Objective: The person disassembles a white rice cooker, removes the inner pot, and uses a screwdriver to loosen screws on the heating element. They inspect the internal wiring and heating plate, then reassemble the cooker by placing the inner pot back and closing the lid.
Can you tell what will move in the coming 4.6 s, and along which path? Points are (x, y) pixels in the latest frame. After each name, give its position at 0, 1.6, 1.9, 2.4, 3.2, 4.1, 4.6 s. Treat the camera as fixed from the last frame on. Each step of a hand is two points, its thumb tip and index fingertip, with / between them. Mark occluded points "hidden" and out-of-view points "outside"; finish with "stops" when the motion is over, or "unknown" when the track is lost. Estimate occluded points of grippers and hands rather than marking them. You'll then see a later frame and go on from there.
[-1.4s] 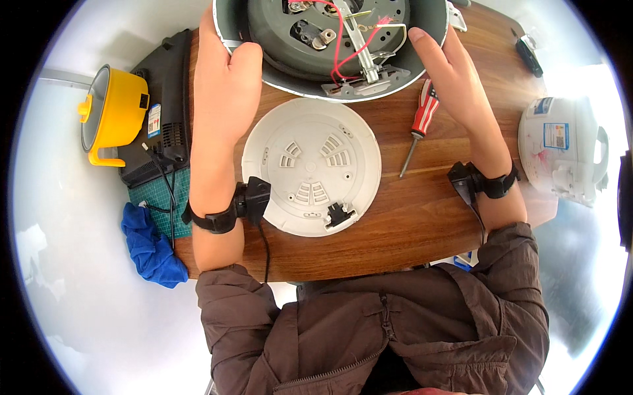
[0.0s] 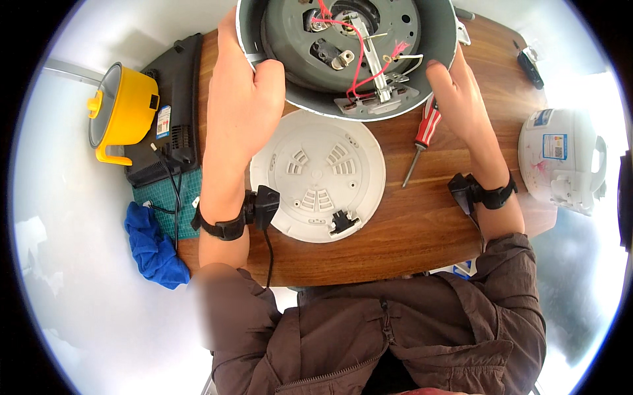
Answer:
white floral rice cooker with hinged lid: (344, 51) (393, 61) (397, 63) (388, 71) (382, 72) (394, 77) (391, 76)
left hand: (262, 60)/(260, 12) (321, 93)/(320, 0) (311, 90)/(314, 2) (296, 84)/(299, 2) (296, 82)/(290, 10) (314, 87)/(315, 4) (307, 87)/(311, 3)
right hand: (435, 60)/(428, 42) (437, 51)/(454, 8) (431, 53)/(452, 4) (429, 52)/(457, 7) (435, 51)/(456, 4) (442, 55)/(461, 4) (448, 52)/(460, 5)

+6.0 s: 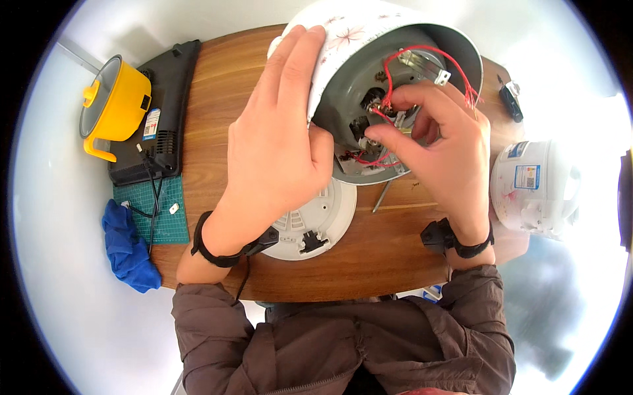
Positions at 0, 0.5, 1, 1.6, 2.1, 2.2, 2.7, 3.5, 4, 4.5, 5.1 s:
white floral rice cooker with hinged lid: (386, 87) (379, 85) (380, 88) (383, 89) (369, 84) (364, 82) (340, 71) (323, 62) (324, 64) (331, 70) (330, 75)
left hand: (297, 123)/(316, 31) (303, 124)/(316, 30) (306, 123)/(315, 31) (299, 120)/(312, 33) (279, 100)/(290, 21) (273, 98)/(278, 25) (256, 81)/(253, 26) (240, 69)/(246, 34) (238, 68)/(246, 36) (245, 73)/(252, 36) (241, 74)/(248, 39)
right hand: (375, 130)/(396, 104) (377, 113)/(392, 103) (379, 99)/(393, 90) (369, 101)/(385, 98) (425, 83)/(425, 74) (426, 82)/(426, 73) (429, 70)/(454, 33) (401, 75)/(421, 36) (401, 75)/(420, 36) (416, 91)/(430, 42) (416, 91)/(431, 45)

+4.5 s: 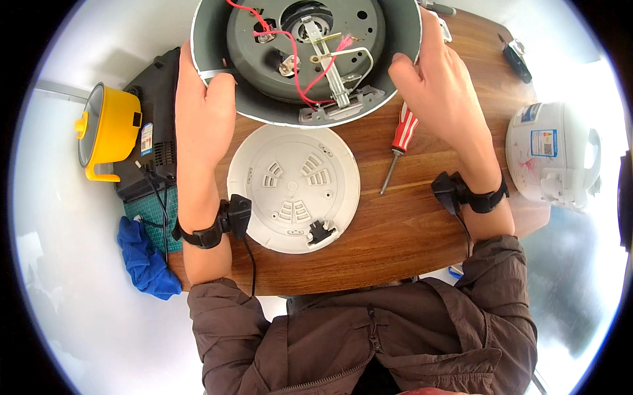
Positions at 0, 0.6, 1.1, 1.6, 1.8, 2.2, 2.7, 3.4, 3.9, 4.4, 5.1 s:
white floral rice cooker with hinged lid: (307, 51) (307, 57) (306, 57) (323, 50) (326, 40) (343, 23) (324, 4) (318, 33) (320, 31) (316, 31) (318, 40)
left hand: (218, 74)/(220, 34) (215, 75)/(217, 39) (213, 74)/(215, 40) (229, 82)/(222, 24) (230, 84)/(218, 18) (240, 76)/outside (196, 55)/(234, 17) (270, 107)/(224, 15) (277, 96)/(255, 44) (262, 89)/(250, 48) outside
right hand: (406, 58)/(412, 3) (406, 58)/(414, 6) (404, 56)/(411, 9) (411, 54)/(390, 46) (412, 55)/(391, 44) (415, 58)/(399, 34) (411, 56)/outside (405, 85)/outside (356, 99)/(401, 7) (372, 88)/outside (356, 61)/(389, 1)

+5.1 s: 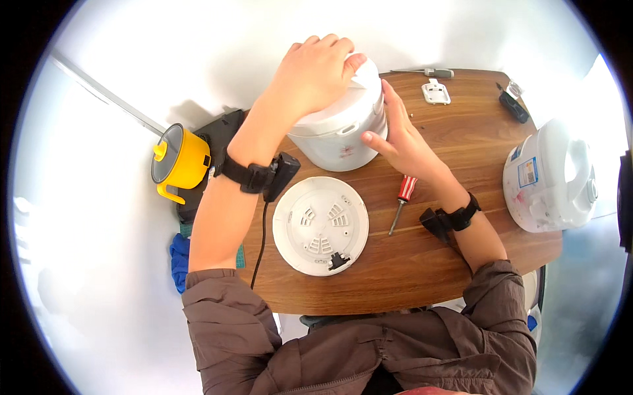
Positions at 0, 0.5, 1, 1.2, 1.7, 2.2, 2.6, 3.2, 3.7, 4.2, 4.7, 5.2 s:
left hand: (360, 60)/(346, 53) (366, 73)/(375, 69) (325, 18)/(346, 20) (260, 0)/(288, 6) (193, 76)/(207, 58) (268, 141)/(256, 97) (289, 123)/(283, 104) (294, 129)/(287, 106) (276, 129)/(276, 115) (273, 128)/(275, 116) (283, 127)/(280, 112) (293, 129)/(292, 111)
right hand: (361, 134)/(384, 83) (371, 117)/(391, 83) (368, 123)/(394, 85) (377, 121)/(399, 84) (383, 122)/(397, 85) (383, 126)/(397, 88) (376, 92)/(386, 71) (345, 62)/(345, 62) (427, 109)/(425, 102) (431, 123)/(428, 115) (426, 87)/(423, 75) (359, 122)/(349, 116)

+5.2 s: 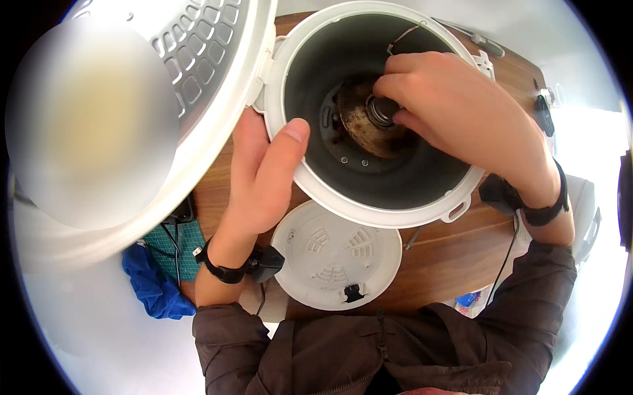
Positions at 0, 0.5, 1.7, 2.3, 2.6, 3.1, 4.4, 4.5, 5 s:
white floral rice cooker with hinged lid: (371, 117) (382, 129) (378, 144) (377, 139) (378, 140) (378, 139) (386, 147) (388, 149) (386, 137)
left hand: (299, 123)/(288, 70) (312, 136)/(313, 95) (319, 139)/(319, 119) (304, 141)/(298, 114) (305, 140)/(298, 121) (305, 139)/(297, 116) (326, 137)/(325, 116) (326, 141)/(328, 120) (321, 132)/(326, 105)
right hand: (408, 111)/(395, 95) (395, 117)/(390, 99) (401, 124)/(398, 106) (402, 129)/(406, 110) (405, 128)/(406, 108) (403, 127)/(405, 107) (397, 132)/(399, 107) (400, 136)/(402, 112) (393, 126)/(386, 105)

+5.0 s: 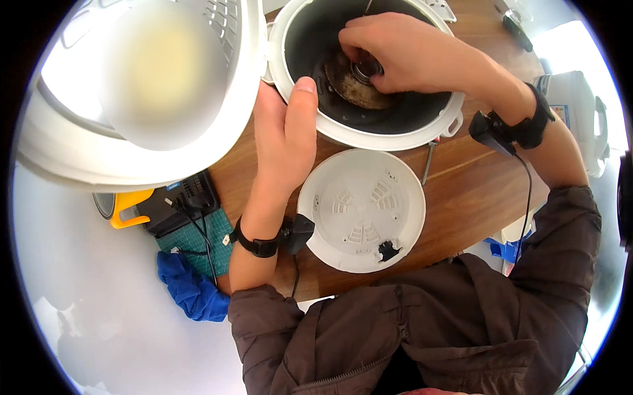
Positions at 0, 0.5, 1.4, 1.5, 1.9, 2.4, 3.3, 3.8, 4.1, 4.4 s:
white floral rice cooker with hinged lid: (364, 71) (362, 64) (363, 64) (364, 64) (361, 63) (364, 62) (360, 60) (302, 17) (283, 28) (279, 37)
short thin white wire: (369, 7) (369, 7) (351, 6) outside (413, 29) (461, 64) hidden hidden hidden hidden
left hand: (305, 80)/(305, 61) (302, 83)/(302, 62) (303, 85)/(300, 59) (303, 85)/(298, 58) (296, 88)/(293, 59) (291, 88)/(280, 53) (205, 76)/(223, 22) (159, 85)/(205, 28) (118, 115)/(160, 41) (116, 118)/(156, 44)
right hand: (376, 72)/(362, 54) (375, 77)/(363, 61) outside outside (476, 23)/(474, 28) (474, 52)/(477, 44) (399, 121)/(425, 74) unknown

